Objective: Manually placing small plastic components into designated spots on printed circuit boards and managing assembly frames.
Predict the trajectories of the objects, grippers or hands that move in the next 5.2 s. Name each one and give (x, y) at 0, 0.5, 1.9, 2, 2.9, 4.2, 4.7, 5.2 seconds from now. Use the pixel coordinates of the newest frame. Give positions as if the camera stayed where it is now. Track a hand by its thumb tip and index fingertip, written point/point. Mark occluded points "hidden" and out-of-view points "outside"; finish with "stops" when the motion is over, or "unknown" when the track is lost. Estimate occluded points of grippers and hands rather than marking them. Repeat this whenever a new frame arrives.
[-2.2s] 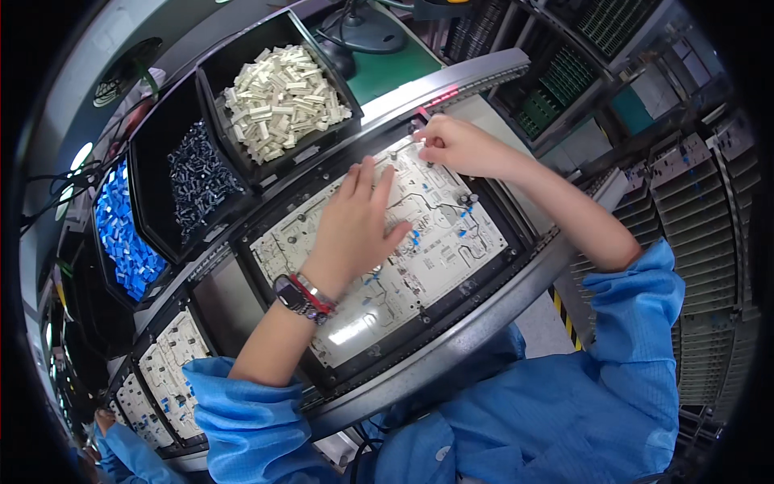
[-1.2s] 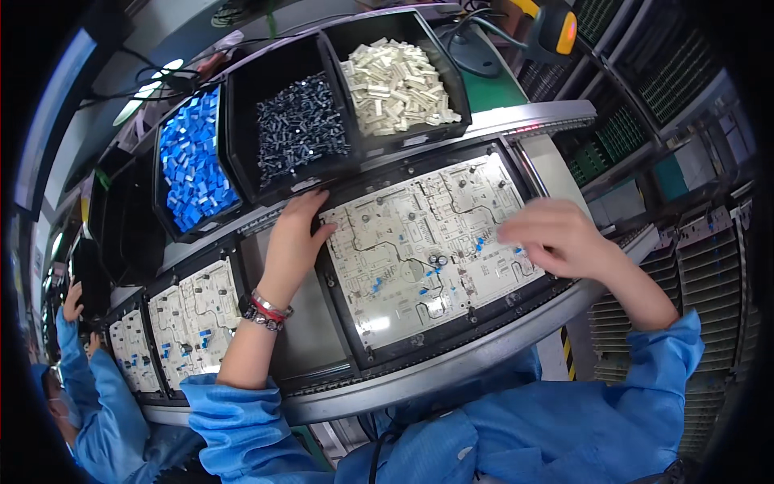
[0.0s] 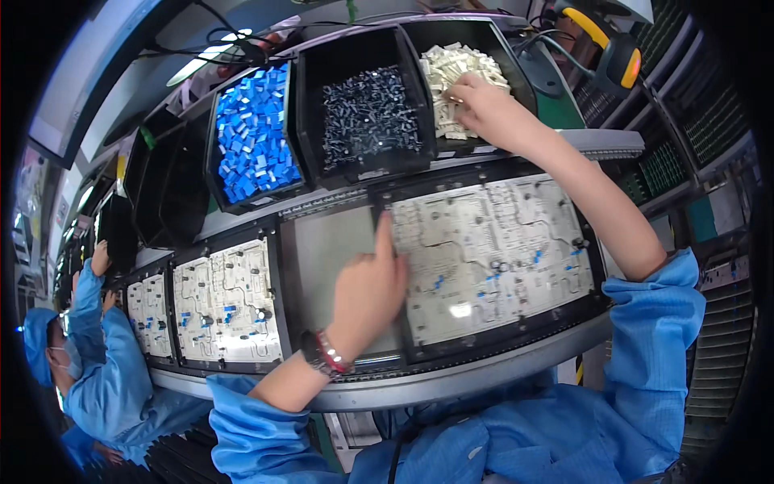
blue box capacitor: hidden hidden (432, 250) (443, 260) (442, 266) (435, 275) stops
white plastic connector: hidden (448, 115) (500, 236) (498, 238) hidden hidden hidden hidden
small black component: hidden hidden hidden hidden hidden hidden (442, 245) (462, 273)
left hand: (400, 263)/(382, 215) (270, 165)/(265, 151) (426, 256)/(430, 244) (434, 264)/(439, 252) (437, 269)/(441, 262) (258, 162)/(258, 148) (242, 151)/(244, 136) (379, 215)/(379, 184)
right hand: (459, 107)/(451, 92) (460, 126)/(454, 116) (512, 250)/(509, 240) (509, 251)/(509, 244) (343, 143)/(340, 141) (400, 124)/(396, 124) (450, 244)/(443, 239) (473, 277)/(460, 268)

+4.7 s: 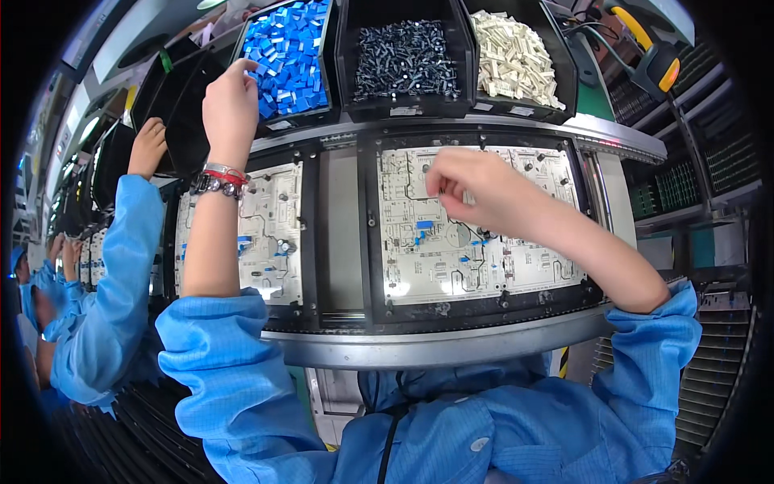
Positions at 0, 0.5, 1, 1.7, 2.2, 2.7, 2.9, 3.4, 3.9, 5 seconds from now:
blue box capacitor: hidden (374, 143) (370, 160) (385, 164) (500, 192) (503, 213) hidden hidden hidden (479, 223)
white plastic connector: hidden hidden hidden hidden hidden (569, 105) (592, 124) (585, 148) (572, 166) (557, 194)
small black component: (435, 194) (451, 229) (440, 260) (425, 267) stops
left hand: (252, 80)/(257, 66) (375, 147)/(380, 116) (376, 162)/(378, 140) (391, 167)/(384, 146) (486, 194)/(494, 178) (490, 216)/(498, 211) (487, 217)/(487, 212) (476, 219)/(471, 217) (473, 219)/(466, 220) (335, 50)/(322, 15)
right hand: (443, 195)/(437, 189) (462, 236)/(450, 225) (456, 262)/(448, 256) (472, 195)/(453, 178) (515, 84)/(508, 80) (572, 108)/(562, 95) (589, 128)/(579, 118) (577, 154)/(570, 137) (569, 164)/(564, 148) (558, 206)/(546, 181)

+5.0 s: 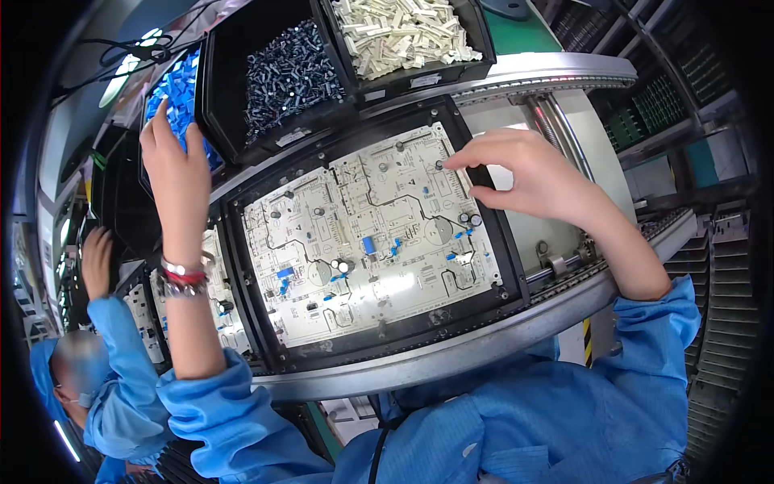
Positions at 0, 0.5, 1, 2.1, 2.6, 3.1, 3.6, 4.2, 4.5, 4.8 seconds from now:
black carrier frame: hidden hidden hidden hidden hidden hidden hidden hidden (179, 470) (310, 17)
left hand: (185, 125)/(160, 102) (208, 134)/(204, 122) (242, 363)/(218, 329) unknown
right hand: (481, 191)/(452, 166) (495, 196)/(477, 178) (350, 81)/(346, 71) (320, 48)/(318, 44) (437, 257)/(425, 256) (431, 250)/(425, 248) (421, 256)/(402, 257) (462, 184)/(428, 148) (562, 23)/(508, 20) (663, 98)/(635, 64)

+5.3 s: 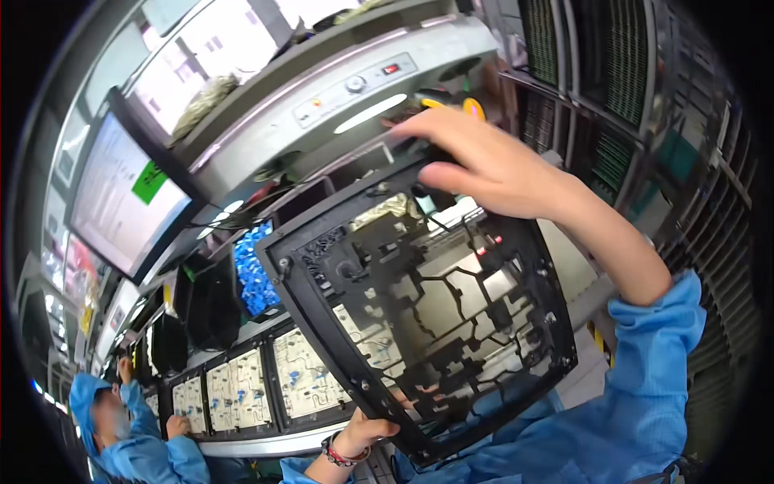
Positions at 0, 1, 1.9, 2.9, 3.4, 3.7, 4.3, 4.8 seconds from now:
black carrier frame: (426, 302) (499, 289) (484, 290) stops
white printed circuit board: hidden hidden hidden hidden (540, 174) (531, 171) (532, 202) (549, 217)
left hand: (392, 433)/(414, 391) (414, 302)/(420, 289) (449, 341)/(453, 315) (418, 343)/(437, 325) (401, 355)/(421, 337) (405, 359)/(426, 345) stops
right hand: (428, 175)/(408, 136) (558, 221)/(561, 241) unknown

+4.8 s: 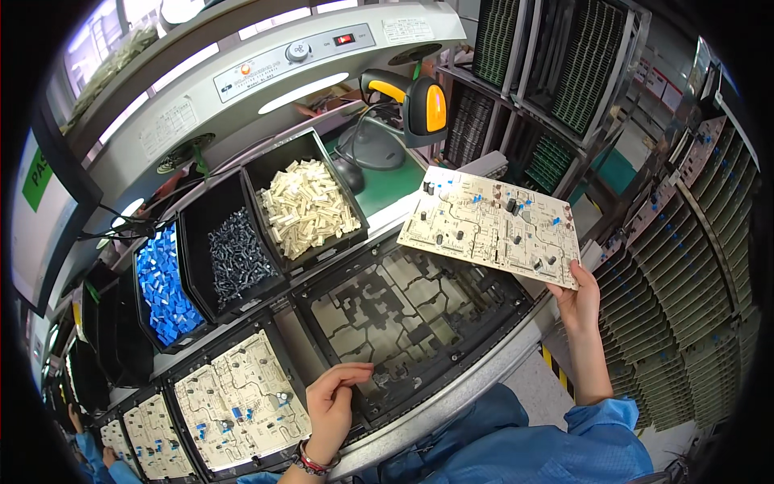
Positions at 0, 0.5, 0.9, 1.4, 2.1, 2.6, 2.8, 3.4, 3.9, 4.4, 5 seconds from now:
white printed circuit board: (493, 226) (467, 259) (442, 321) (435, 324) (418, 304) (392, 318) (385, 320) (374, 330) stops
left hand: (345, 389)/(365, 375) (387, 389)/(384, 344) (367, 396)/(369, 339) (250, 357)/(275, 322) (272, 393)/(268, 344) (350, 420)/(348, 400) (350, 429)/(347, 403) (339, 435)/(338, 404) (327, 417)/(322, 396) (290, 335)/(295, 315) (273, 334)/(265, 307)
right hand: (574, 259)/(559, 253) (528, 338)/(522, 306) (493, 363)/(475, 341) (513, 287)/(504, 267) (491, 284)/(491, 261) (469, 315)/(458, 288) (456, 334)/(443, 317) (429, 369)/(419, 370) (488, 326)/(471, 309) (491, 324)/(473, 316) (351, 274)/(336, 261)

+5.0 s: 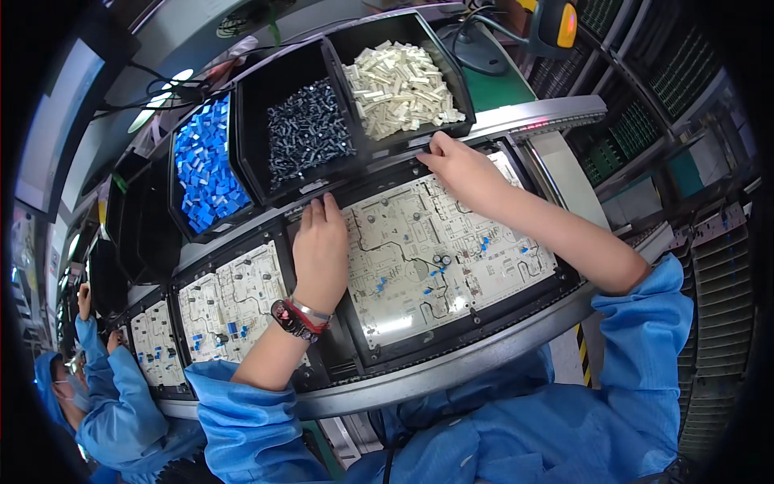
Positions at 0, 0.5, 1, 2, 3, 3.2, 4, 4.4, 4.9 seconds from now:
blue box capacitor: hidden hidden hidden hidden (249, 193) (327, 255) (349, 267) (350, 276) (349, 282)
white plastic connector: hidden hidden hidden hidden (401, 91) (411, 184) (391, 247) stops
left hand: (327, 231)/(325, 198) (322, 227)/(321, 206) (317, 231)/(315, 211) (243, 210)/(243, 193) (240, 200)/(242, 186) (317, 256)/(322, 239) (343, 279)/(345, 263) (344, 282)/(348, 270) (343, 286)/(348, 273)
right hand: (435, 176)/(420, 157) (412, 185)/(421, 179) (504, 149)/(498, 137) (470, 140)/(458, 141) (416, 101)/(408, 92) (425, 184)/(407, 174) (416, 258)/(410, 248) (414, 255)/(394, 242) (381, 209)/(352, 192)

